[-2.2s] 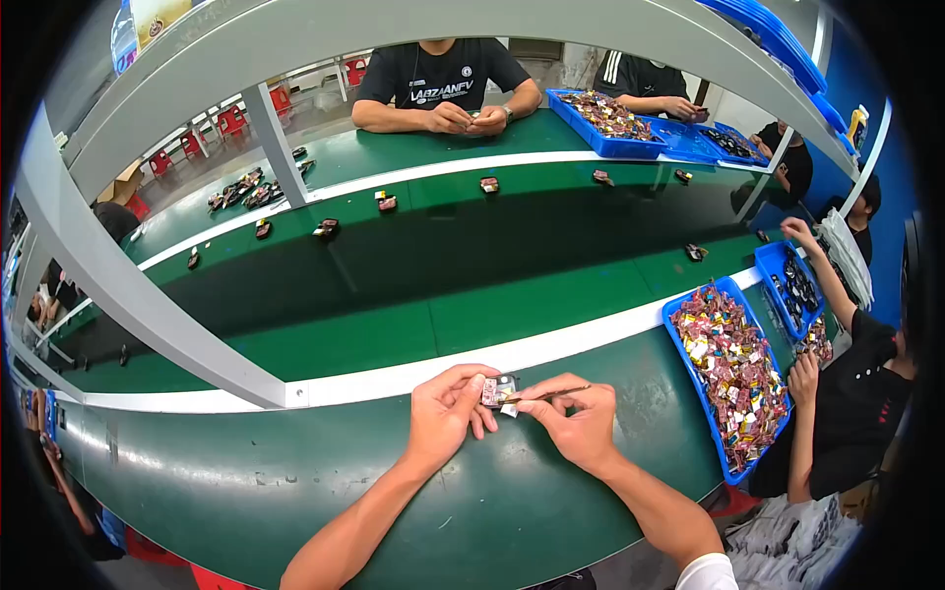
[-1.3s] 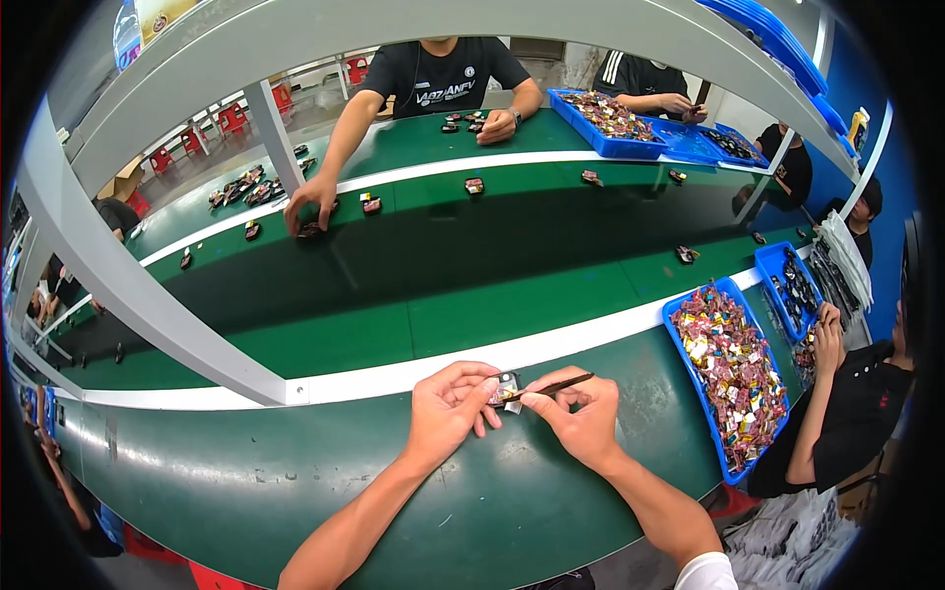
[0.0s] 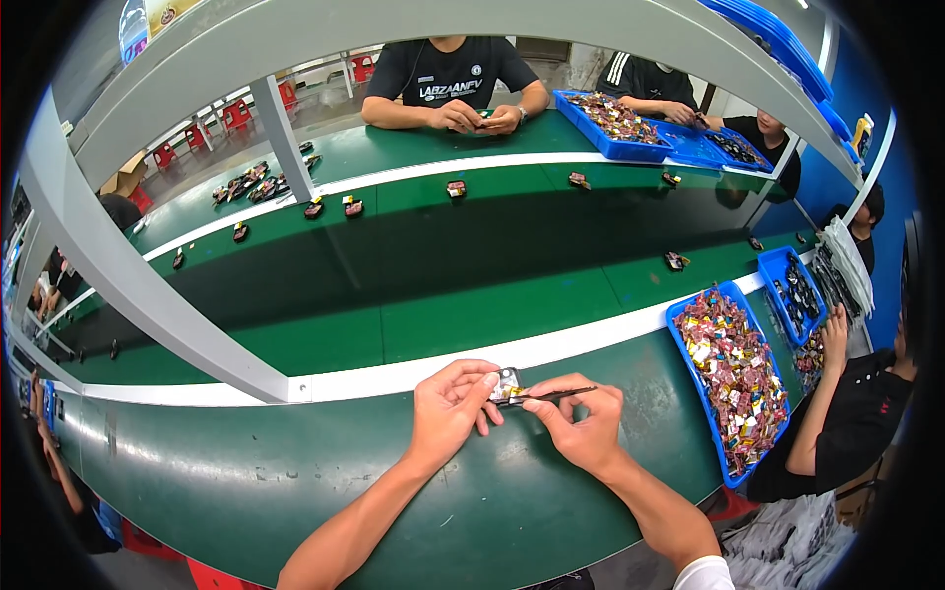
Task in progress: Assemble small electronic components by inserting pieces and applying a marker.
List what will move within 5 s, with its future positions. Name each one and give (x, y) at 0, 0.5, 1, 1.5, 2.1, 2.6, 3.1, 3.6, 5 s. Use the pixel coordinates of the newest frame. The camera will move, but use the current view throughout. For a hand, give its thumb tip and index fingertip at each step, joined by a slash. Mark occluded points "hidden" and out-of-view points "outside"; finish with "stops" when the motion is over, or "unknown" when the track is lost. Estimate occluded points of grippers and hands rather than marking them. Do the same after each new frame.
black tweezers: (555, 395) (557, 393) (555, 399) (541, 406) (533, 410) (539, 391) (544, 373) (547, 383) (524, 407)
small black electronic module: (505, 386) (501, 386) (500, 386) (527, 387) (539, 391) (455, 316) (424, 301) stops
left hand: (495, 377)/(497, 370) (497, 380)/(502, 367) (502, 382)/(501, 369) (500, 386)/(499, 375) (500, 391)/(495, 378) (408, 312)/(404, 304) (429, 350)/(429, 324) (496, 407)/(499, 403) (488, 410)/(493, 406)
right hand: (531, 400)/(537, 397) (533, 397)/(538, 395) (528, 401)/(534, 397) (525, 405)/(527, 405) (521, 409)/(521, 407) (526, 392)/(532, 384) (529, 380)/(534, 379) (530, 385)/(536, 385) (515, 410)/(513, 404)

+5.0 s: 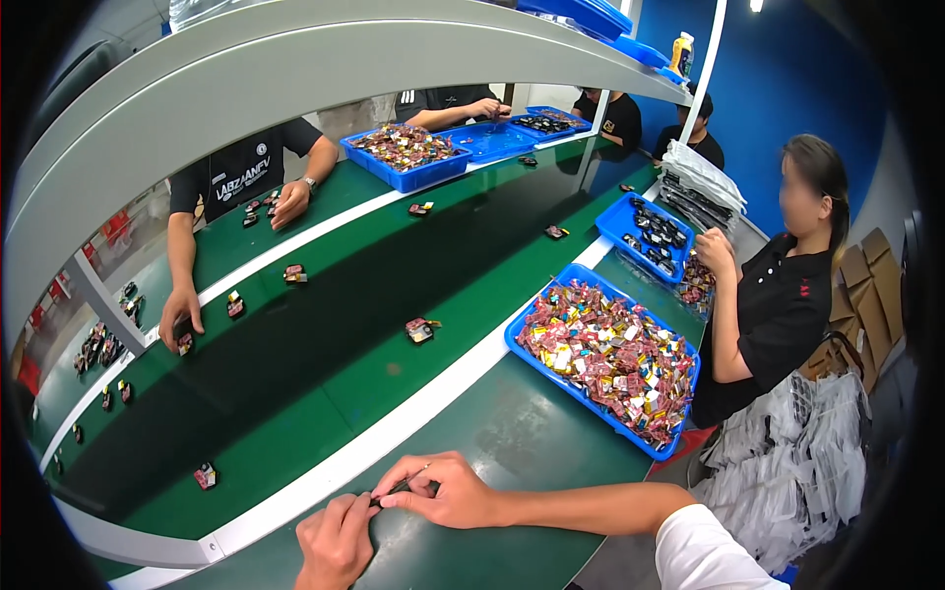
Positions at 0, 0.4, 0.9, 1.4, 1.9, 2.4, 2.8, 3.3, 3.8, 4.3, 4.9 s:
black tweezers: (396, 493) (396, 491) (397, 488) (398, 484) (407, 479) (408, 474) (411, 473) (410, 466) (404, 472) (394, 471) (391, 474)
small black electronic module: (421, 329) (421, 329) (421, 329) (421, 329) (421, 329) (421, 329) (421, 329) (421, 329) (356, 386) (324, 406) (352, 494)
left hand: (366, 507)/(365, 504) (362, 506)/(367, 502) (363, 506)/(368, 501) (365, 503)/(367, 496) (376, 503)/(373, 492) (345, 485)/(340, 470) (330, 481)/(337, 493) (335, 367)/(334, 362) (356, 367)/(345, 370) (308, 390)/(306, 392) (302, 460)/(309, 462)
right hand: (389, 498)/(384, 494) (391, 498)/(384, 493) (393, 494)/(387, 491) (391, 497)/(383, 488) (398, 490)/(411, 496) (399, 489)/(430, 489) (398, 486)/(398, 478) (398, 480)/(436, 486) (393, 487)/(444, 489) (387, 488)/(420, 493) (384, 489)/(383, 475)

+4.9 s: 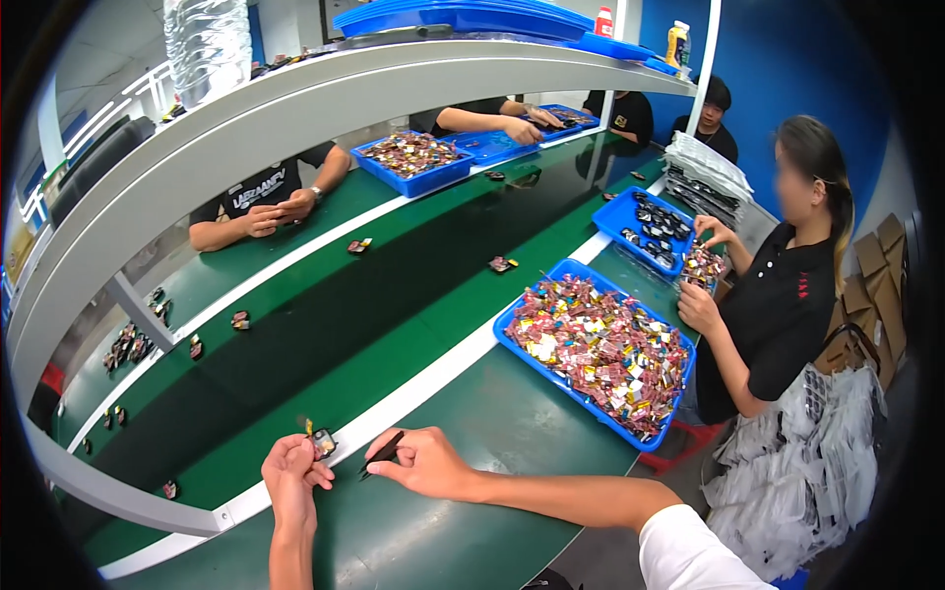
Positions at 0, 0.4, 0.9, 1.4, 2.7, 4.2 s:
black tweezers: (382, 453) (386, 453) (382, 453) (381, 455) (406, 445) (413, 436)
small black electronic module: (320, 444) (328, 442) (340, 445) (342, 446) (312, 447) (334, 461)
left hand: (306, 439)/(312, 442) (317, 446)/(319, 439) (320, 451)/(320, 445) (318, 451)/(317, 442) (336, 447)/(337, 442) (366, 457)/(368, 447)
right hand: (375, 465)/(375, 454) (374, 468)/(374, 454) (370, 466)/(370, 452) (369, 470)/(369, 454) (393, 459)/(394, 448) (402, 449)/(402, 440)

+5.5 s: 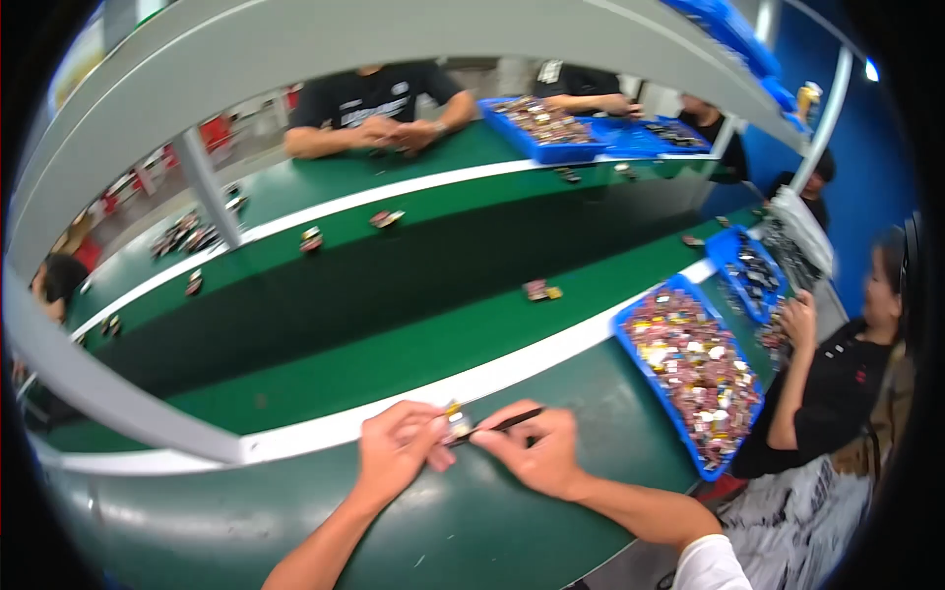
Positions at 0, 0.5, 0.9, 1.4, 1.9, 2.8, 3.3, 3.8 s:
small black electronic module: (455, 426) (439, 429) (458, 424) (461, 425) (464, 428) (378, 350) (288, 343) (288, 343)
small black electronic module: (540, 291) (540, 291) (540, 291) (540, 291) (540, 291) (540, 291) (540, 291) (477, 316)
left hand: (441, 422)/(444, 415) (430, 422)/(431, 417) (444, 416)/(447, 413) (447, 418)/(451, 414) (452, 420)/(455, 414) (376, 355)/(373, 350) (400, 298)/(396, 296) (435, 310)/(420, 311)
right hand: (481, 435)/(515, 458) (469, 435)/(476, 431) (491, 429)/(504, 433) (486, 440)/(492, 433) (486, 443)/(487, 446) (486, 421)/(492, 417) (483, 421)/(490, 415) (471, 417)/(478, 408)

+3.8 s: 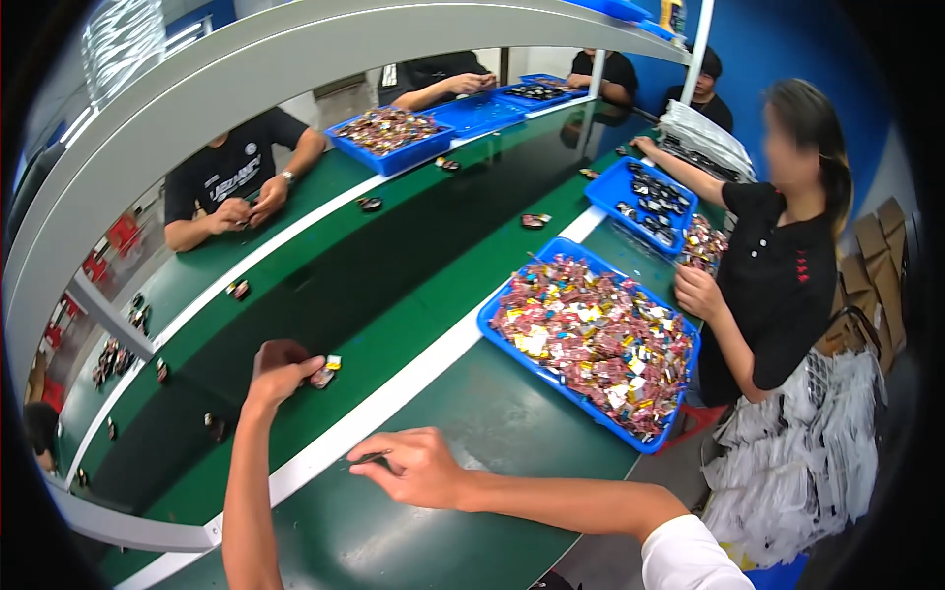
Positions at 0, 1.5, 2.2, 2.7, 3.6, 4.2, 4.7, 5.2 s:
black tweezers: (371, 459) (391, 445) (399, 437) (397, 442) (399, 457) (404, 452) (399, 455) (399, 462)
small black electronic module: (323, 372) (314, 477) (325, 481) (316, 477) stops
left hand: (318, 363)/(307, 367) (343, 454)/(342, 451) (353, 457)/(351, 450) (346, 459)/(350, 447) stops
right hand: (354, 465)/(355, 456) (384, 452)/(385, 443) (387, 451)/(388, 442) (384, 454)/(385, 445) (381, 465)/(383, 460) (384, 464)/(388, 461) (383, 466)/(385, 460) (383, 472)/(383, 465)

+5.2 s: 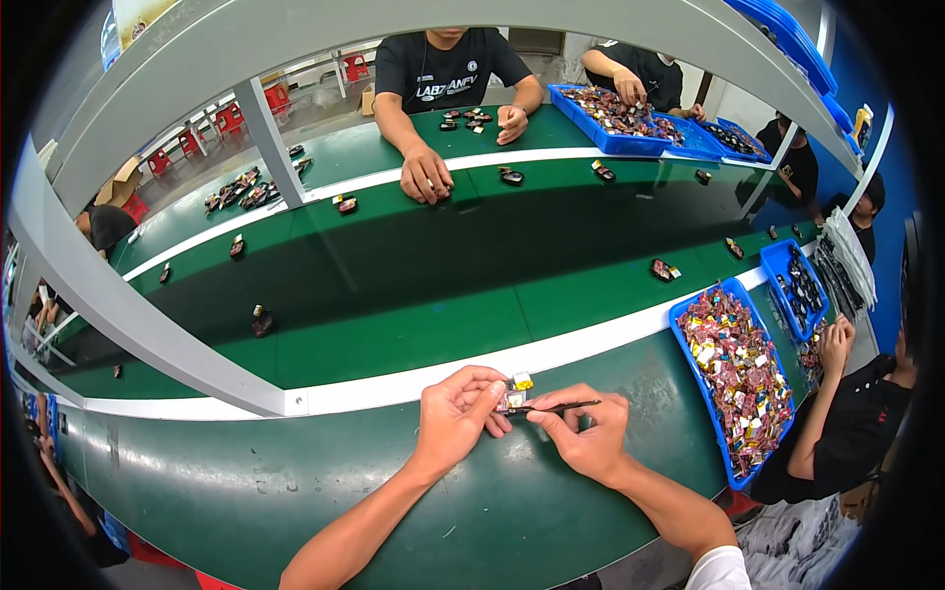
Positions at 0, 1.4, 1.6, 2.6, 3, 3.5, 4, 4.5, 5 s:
black tweezers: (558, 407) (542, 420) (531, 425) (539, 403) (539, 402) (532, 398) (534, 395) (528, 391) (562, 382)
small black electronic module: (515, 395) (537, 393) (552, 393) (440, 308) stops
small black electronic module: (664, 270) (664, 270) (664, 270) (664, 270) (664, 270) (646, 278) (644, 286) (590, 324) (514, 375)
left hand: (500, 385)/(506, 380) (504, 392)/(505, 382) (497, 394)/(496, 383) (348, 294)/(334, 284) (571, 273)/(567, 272) (586, 278)/(576, 275) (571, 283)/(560, 279) (482, 317)/(486, 321) (494, 371)/(499, 360)
right hand: (535, 411)/(541, 404) (533, 416)/(532, 414) (521, 420)/(522, 418) (524, 402)/(533, 393) (524, 404)/(532, 396) (520, 402)/(530, 391) (516, 399)/(525, 389) (514, 397)/(530, 397) (545, 392)/(550, 382)

